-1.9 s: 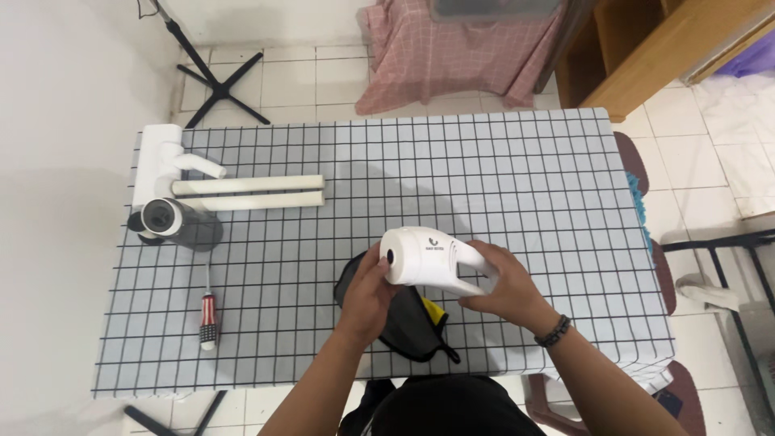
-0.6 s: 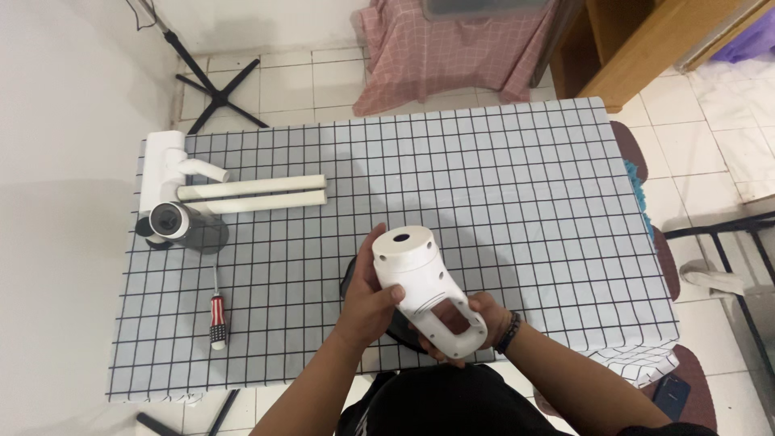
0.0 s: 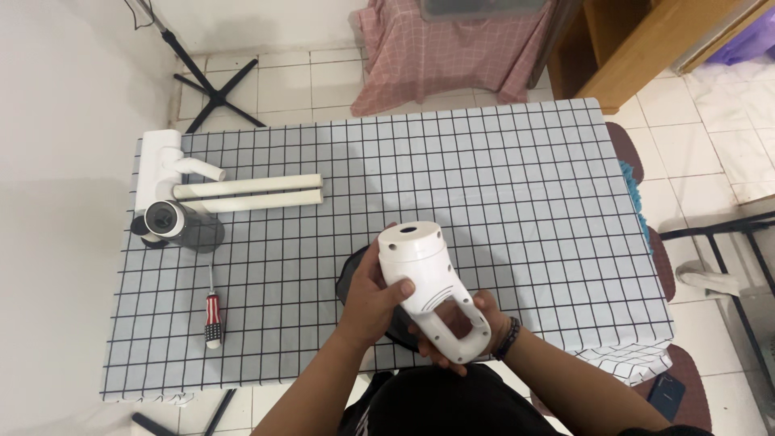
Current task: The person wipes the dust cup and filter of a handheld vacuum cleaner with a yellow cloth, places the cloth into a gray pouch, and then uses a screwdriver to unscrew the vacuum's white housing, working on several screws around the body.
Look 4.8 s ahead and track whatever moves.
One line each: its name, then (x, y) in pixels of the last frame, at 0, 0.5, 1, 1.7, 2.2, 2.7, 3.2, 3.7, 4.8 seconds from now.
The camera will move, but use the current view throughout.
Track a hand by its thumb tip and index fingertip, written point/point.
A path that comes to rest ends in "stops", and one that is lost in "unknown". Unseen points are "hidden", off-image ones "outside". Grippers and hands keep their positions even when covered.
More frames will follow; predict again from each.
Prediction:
white handheld vacuum body: (430, 287) (432, 293) (438, 292) (417, 252) (430, 250) (417, 260) (417, 253) (440, 259) (457, 249)
left hand: (411, 284)/(397, 228) (416, 318)/(413, 231) (433, 338)/(434, 247) (433, 307)/(427, 296) (427, 328)/(424, 298) (345, 263)/(385, 251) (400, 300)/(394, 269) (427, 299)/(416, 269) (435, 236)/(421, 227)
right hand: (480, 297)/(413, 333) (478, 325)/(413, 317) (476, 308)/(428, 273) (458, 228)/(412, 246) (454, 273)/(422, 235) (432, 271)/(425, 255) (452, 254)/(483, 215) (445, 258)/(438, 238) (448, 272)/(453, 229)

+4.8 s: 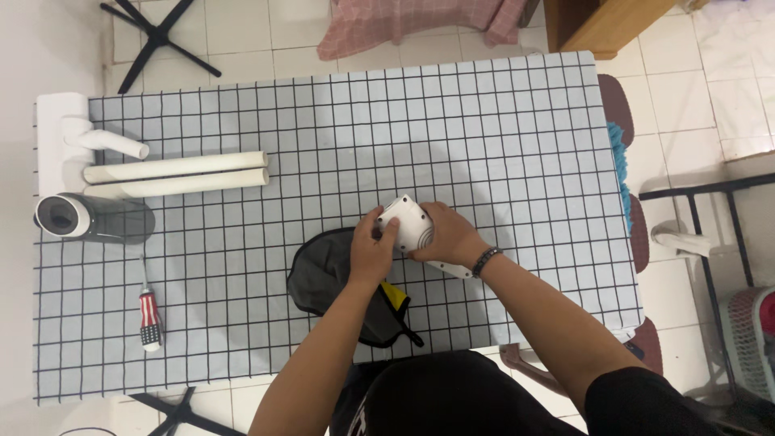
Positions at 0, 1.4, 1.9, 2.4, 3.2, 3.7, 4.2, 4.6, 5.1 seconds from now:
gray and yellow cloth: (345, 287) (377, 287) (368, 304) (301, 320) (200, 333) (232, 322) (184, 324) (107, 316) (49, 299)
left hand: (396, 219)/(382, 205) (388, 303)/(381, 284) (386, 316)/(383, 298) (309, 327)/(305, 299) (149, 335)/(115, 307) (177, 345)/(187, 324) (121, 344)/(137, 322) (63, 341)/(53, 332) (83, 316)/(84, 301)
right hand: (410, 258)/(418, 208) (386, 281)/(376, 270) (369, 286)/(383, 288) (323, 267)/(325, 274) (278, 261)/(275, 248) (310, 238)/(304, 237) (264, 283)/(263, 252) (207, 262)/(219, 260) (92, 299)/(84, 314)

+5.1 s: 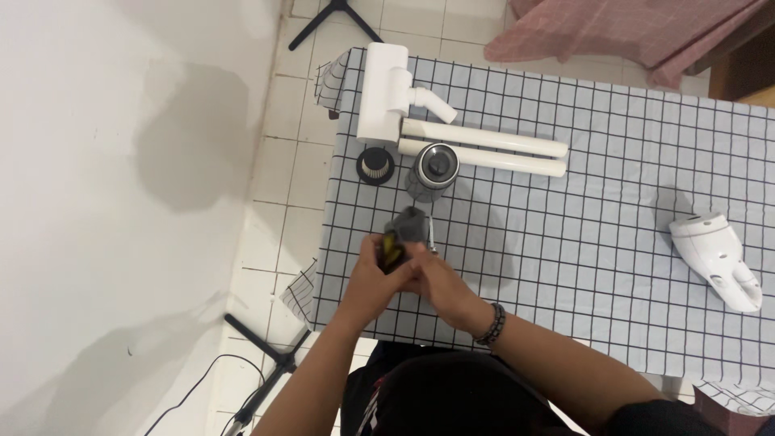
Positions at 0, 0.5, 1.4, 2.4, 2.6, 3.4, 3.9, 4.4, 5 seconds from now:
white handheld vacuum body: (716, 259) (716, 259) (716, 259) (716, 259) (716, 259) (732, 249) outside outside outside
gray and yellow cloth: (403, 240) (370, 238) stops
screwdriver with flag-pattern handle: (432, 248) (432, 248) (432, 255) (697, 309) (695, 321) (648, 297) (714, 273) (717, 292) (757, 306)
left hand: (409, 261)/(391, 246) (352, 223)/(334, 187) (438, 273)/(423, 240) (653, 309)/(639, 268) (664, 327)/(653, 281) (637, 288)/(624, 268) (708, 273)/(687, 246) (705, 279)/(693, 249) (753, 313)/(736, 286)
right hand: (420, 248)/(394, 259) (388, 262)/(382, 222) (477, 274)/(479, 254) (748, 323)/(682, 285) (722, 328)/(698, 277) (702, 265)/(761, 222) outside outside outside

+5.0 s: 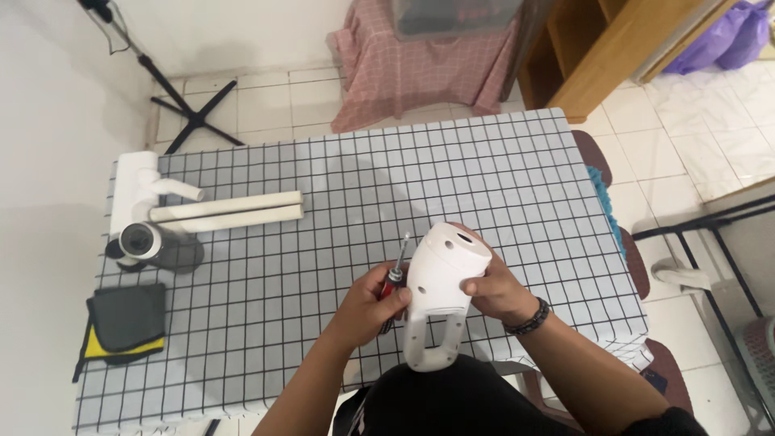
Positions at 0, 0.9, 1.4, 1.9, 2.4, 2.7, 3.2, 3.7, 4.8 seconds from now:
white handheld vacuum body: (441, 291) (442, 262) (450, 253) (456, 258) (449, 276) (445, 285) (438, 274) (440, 257) (444, 268)
screwdriver with flag-pattern handle: (391, 285) (434, 300) (428, 301) (412, 311) (406, 321) (412, 323) (418, 314) (425, 305) (410, 327)
left hand: (410, 291)/(414, 271) (436, 320)/(436, 267) (428, 317)/(431, 268) (416, 327)/(428, 281) (411, 327)/(424, 292) (417, 340)/(428, 303) (426, 333)/(437, 295) (419, 338)/(411, 311) (392, 323)/(396, 331)
right hand: (465, 285)/(436, 224) (461, 262)/(446, 216) (451, 278)/(462, 210) (442, 294)/(468, 219) (442, 310)/(458, 245) (441, 315)/(450, 257) (436, 290)/(453, 252) (447, 275)/(469, 240) (441, 289)/(466, 254)

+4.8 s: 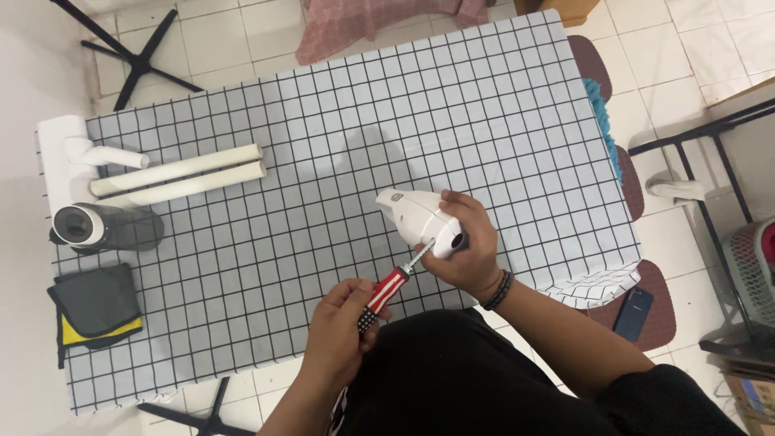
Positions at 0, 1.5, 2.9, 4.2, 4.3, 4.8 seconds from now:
white handheld vacuum body: (421, 220) (426, 209) stops
left hand: (370, 285)/(376, 291) (388, 306)/(376, 282) (389, 301)/(380, 282) (384, 287)/(383, 284) (394, 299)/(382, 285) (392, 301)/(374, 288)
right hand: (420, 243)/(445, 203) (427, 229)/(452, 193) stops

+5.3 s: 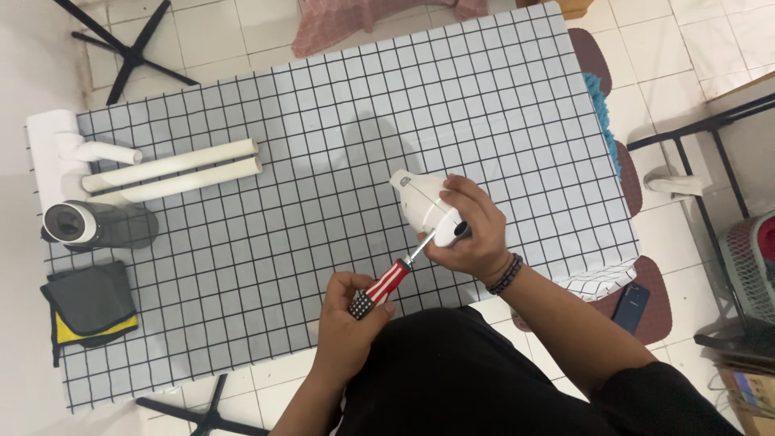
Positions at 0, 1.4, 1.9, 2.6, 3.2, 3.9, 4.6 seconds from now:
white handheld vacuum body: (427, 205) (426, 204) (425, 204) (426, 209) (426, 221) stops
left hand: (390, 300)/(373, 281) (382, 295)/(366, 272) (377, 292)/(361, 273) (378, 293)/(383, 295) (390, 292)/(373, 274) (386, 281)/(389, 282) (381, 288)/(377, 276)
right hand: (423, 231)/(445, 194) (420, 228)/(441, 189) (421, 227)/(441, 190) (421, 231)/(443, 192) (414, 232)/(433, 197) (415, 239)/(430, 203) (415, 250)/(421, 203)

